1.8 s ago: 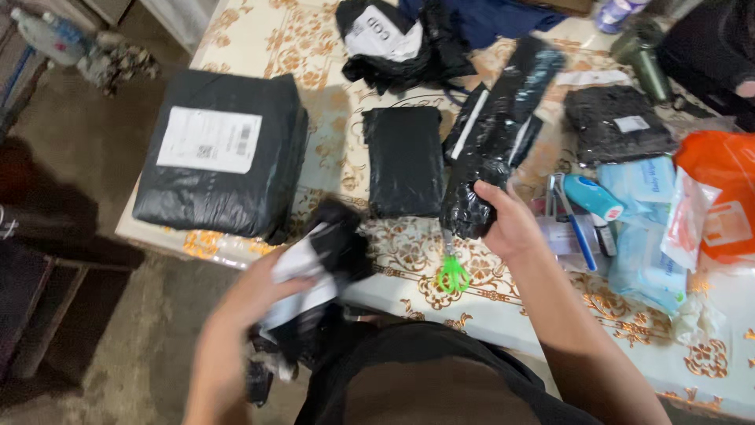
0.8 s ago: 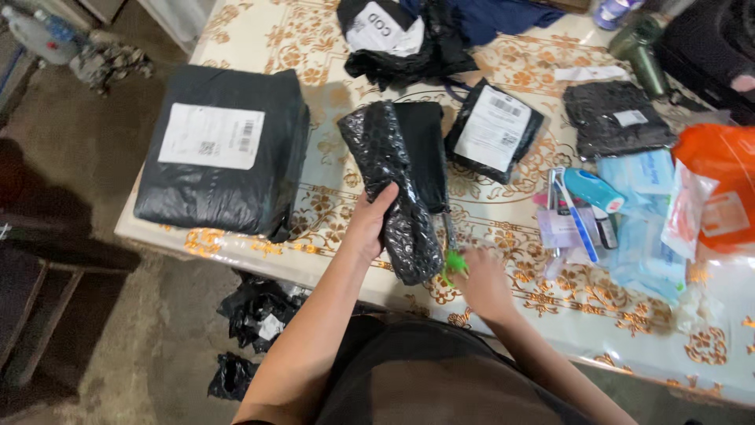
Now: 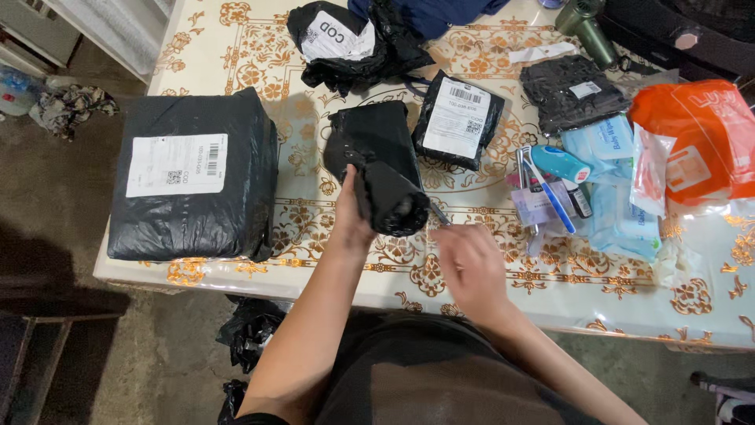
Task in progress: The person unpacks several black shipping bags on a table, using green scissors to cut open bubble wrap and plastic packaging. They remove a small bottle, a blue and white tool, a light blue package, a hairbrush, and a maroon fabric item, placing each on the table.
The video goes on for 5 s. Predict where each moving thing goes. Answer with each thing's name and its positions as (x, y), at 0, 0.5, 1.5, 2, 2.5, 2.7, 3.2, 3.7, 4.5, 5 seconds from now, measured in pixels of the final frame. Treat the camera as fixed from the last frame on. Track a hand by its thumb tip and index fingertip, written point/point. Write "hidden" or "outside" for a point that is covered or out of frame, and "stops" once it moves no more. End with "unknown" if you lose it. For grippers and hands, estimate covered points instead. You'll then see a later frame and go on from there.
long black bubble wrap sleeve: (380, 183) (370, 172) (325, 169) (302, 200) (287, 257) (285, 280) (183, 416) (270, 330) stops
white brush in clear plastic: hidden hidden (450, 216) (473, 193) (453, 180) (436, 182) (408, 185) (404, 210) (460, 212) (446, 223)
green-handled scissors: (442, 220) (449, 230) (458, 243) stops
left hand: (349, 166)/(380, 166) (355, 167)/(361, 153) (240, 142)/(248, 134) (250, 129)/(254, 124) (297, 219)/(287, 211) (302, 243)/(289, 229) (264, 313)/(250, 294) (398, 229)/(378, 205) (453, 216)/(445, 218) (431, 207)/(449, 228)
right hand: (444, 243)/(442, 231) (428, 231)/(427, 204) (483, 227)/(479, 221) (529, 218)/(523, 217) (501, 210)/(500, 192) (484, 211)/(482, 182) (462, 198)/(460, 194) (465, 190)/(455, 197) (487, 189)/(484, 179) (476, 189)/(473, 177)

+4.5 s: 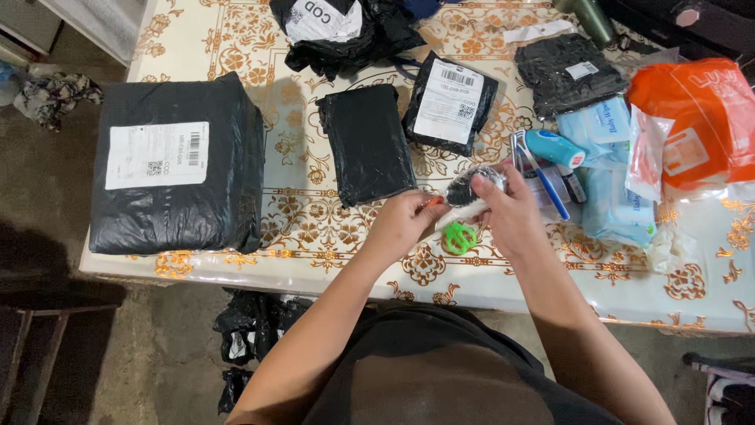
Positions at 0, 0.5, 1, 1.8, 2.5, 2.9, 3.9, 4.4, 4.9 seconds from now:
white brush in clear plastic: (454, 203) (440, 215) (448, 203) (449, 167) (446, 159) (455, 150) (511, 135) (525, 138) (527, 131)
small black mailer with white label: (449, 103) (449, 103) (449, 103) (449, 103) (449, 103) (449, 103) (464, 104) (444, 94) (369, 135)
left hand: (447, 208)/(438, 209) (423, 199)/(443, 220) (443, 215)/(448, 221) (425, 184)/(442, 195) (422, 158)/(444, 170) (432, 154)/(454, 161) (442, 125)/(438, 86) (427, 118)/(409, 82) (362, 159)/(334, 132)
right hand: (482, 180)/(479, 169) (471, 180)/(468, 167) (470, 184)/(470, 162) (486, 140)/(479, 123) (495, 114)/(484, 105) (482, 135)/(470, 126) (508, 135)/(514, 115) (528, 120)/(510, 117) (520, 121)/(516, 120)

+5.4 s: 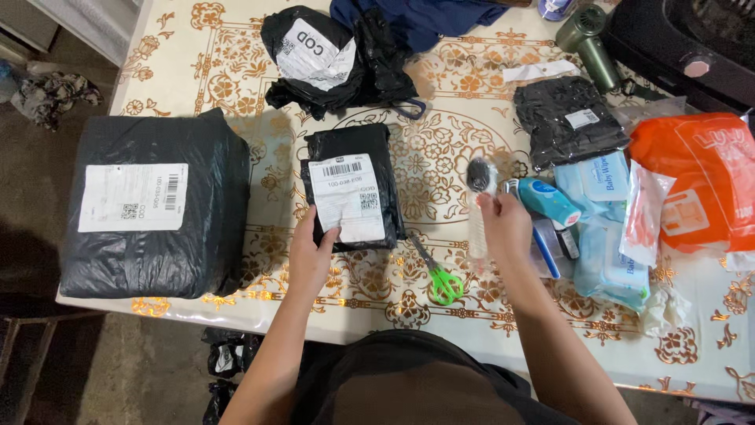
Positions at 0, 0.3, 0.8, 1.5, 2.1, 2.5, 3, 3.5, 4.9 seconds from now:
white brush in clear plastic: (478, 208) (490, 214) (448, 257) stops
small black mailer with white label: (349, 198) (358, 211) (398, 244) (352, 278) (399, 296) (380, 293) (371, 295) (365, 258) (362, 269)
left hand: (335, 227)/(313, 205) (334, 232)/(325, 214) (368, 267)/(356, 246) (345, 268)/(364, 261) (389, 294)/(379, 276) (343, 256)/(350, 247) (342, 254)/(354, 233) (320, 220)/(323, 201) (339, 266)/(333, 238)
right hand: (482, 197)/(491, 208) (489, 209)/(507, 202) (410, 275)/(419, 260) (367, 311)/(365, 290) (397, 281)/(398, 277) (385, 305)/(384, 302) (416, 309)/(392, 294) (431, 311)/(420, 297) (520, 206)/(493, 187)

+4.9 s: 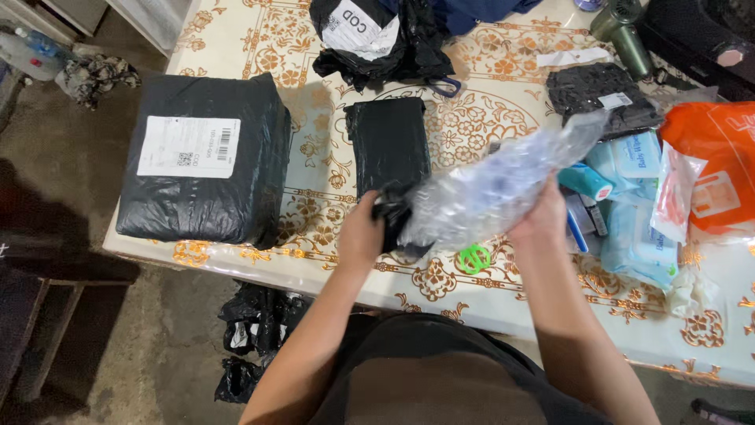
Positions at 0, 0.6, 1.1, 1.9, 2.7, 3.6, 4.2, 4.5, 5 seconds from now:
small black mailer with white label: (399, 220) (375, 275) (239, 308) (239, 308) (239, 308) hidden hidden hidden hidden
clear bubble wrap pouch: (495, 189) (458, 202) (473, 209) (428, 229) (334, 234) stops
flat lavender-blue packet: (493, 183) (453, 191) (399, 173) (370, 203) (406, 188) (438, 171) (452, 169) (464, 166) (477, 161)
left hand: (375, 218)/(372, 193) (383, 230)/(390, 187) (386, 166)/(393, 154) (339, 171)/(389, 172) (385, 159)/(429, 143) (425, 181)/(425, 178) (414, 175)/(417, 178) (416, 172)/(423, 172) (428, 171)/(429, 151)
right hand: (552, 165)/(527, 148) (505, 155)/(504, 144) (526, 161)/(522, 150) (447, 193)/(452, 181) (426, 237)/(424, 240) (483, 183)/(486, 179) (507, 170)/(503, 162) (519, 166)/(518, 156) (535, 157)/(537, 148)

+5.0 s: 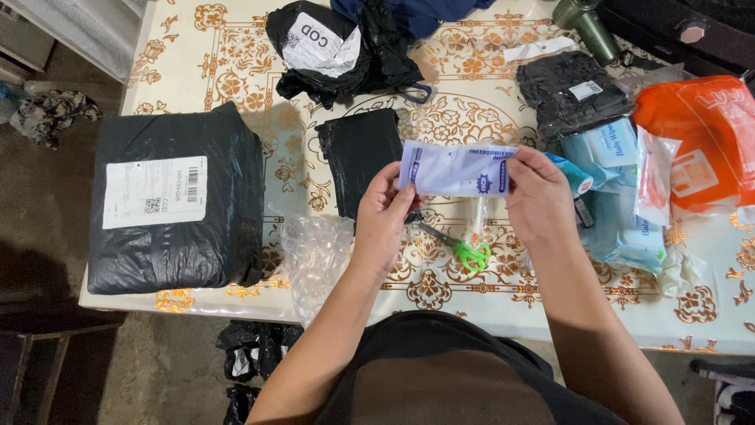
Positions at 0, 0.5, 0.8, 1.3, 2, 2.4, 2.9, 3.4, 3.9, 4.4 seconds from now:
clear bubble wrap pouch: (319, 262) (319, 262) (319, 262) (321, 261) (260, 344) (281, 398) hidden hidden hidden hidden
flat lavender-blue packet: (458, 170) (459, 176) (501, 169) (533, 178) (537, 189) stops
crumpled black plastic bag: (366, 66) (366, 66) (366, 66) (366, 66) (366, 66) (366, 66) (361, 50) (390, 185) (391, 221) (405, 239)
left hand: (409, 185)/(409, 164) (403, 188)/(389, 166) (392, 198)/(385, 182) (328, 262)/(313, 227) (223, 336)/(224, 321) (269, 340)/(251, 326) (338, 95)/(341, 67) (347, 168)/(347, 159) (346, 223)/(332, 212) (396, 248)/(392, 247)
right hand: (514, 161)/(515, 152) (488, 173)/(491, 168) (530, 180)/(531, 170) (556, 194)/(563, 174) (451, 183)/(448, 173) (399, 183)/(397, 177) (436, 179)/(435, 173) (410, 186)/(418, 164) (412, 226)/(413, 222) (410, 251)/(412, 249)

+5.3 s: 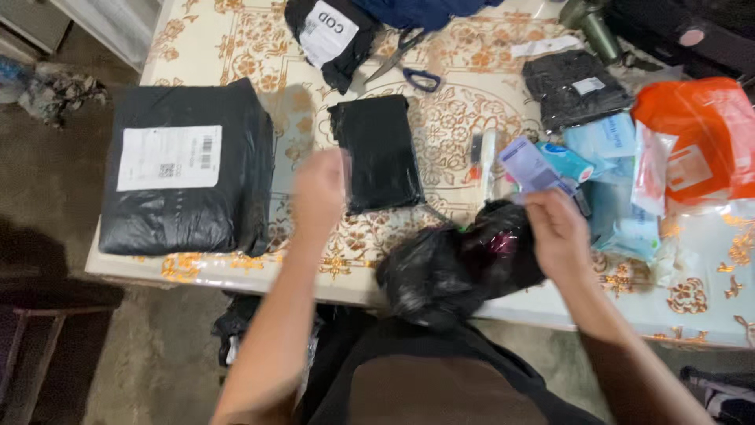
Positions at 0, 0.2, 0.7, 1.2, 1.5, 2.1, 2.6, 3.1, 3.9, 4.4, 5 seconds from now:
crumpled black plastic bag: (460, 262) (445, 230) (423, 211) (426, 222) (427, 228) (439, 245) (392, 253) (295, 307) (368, 270) stops
maroon fabric in clear packaging: (495, 244) (464, 224) (444, 205) (451, 201) (455, 199) (464, 195) (601, 120) (506, 169) (448, 209) (453, 194) (455, 145)
left hand: (343, 168)/(341, 161) (440, 219)/(431, 184) (387, 182)/(392, 168) (410, 206)/(411, 192) (420, 206)/(402, 176) (419, 179)/(414, 161) (365, 215)/(364, 194) (281, 284)/(274, 245) (405, 208)/(397, 194) (402, 208)/(412, 197) (393, 201)/(403, 200)
right hand: (531, 210)/(526, 208) (508, 205)/(499, 203) (509, 187)/(503, 184) (412, 210)/(412, 196) (426, 221)/(417, 203) (486, 214)/(476, 210) (592, 151)/(575, 119) (528, 182)/(508, 153) (478, 203)/(469, 179) (510, 186)/(497, 187) (452, 226)/(447, 203)

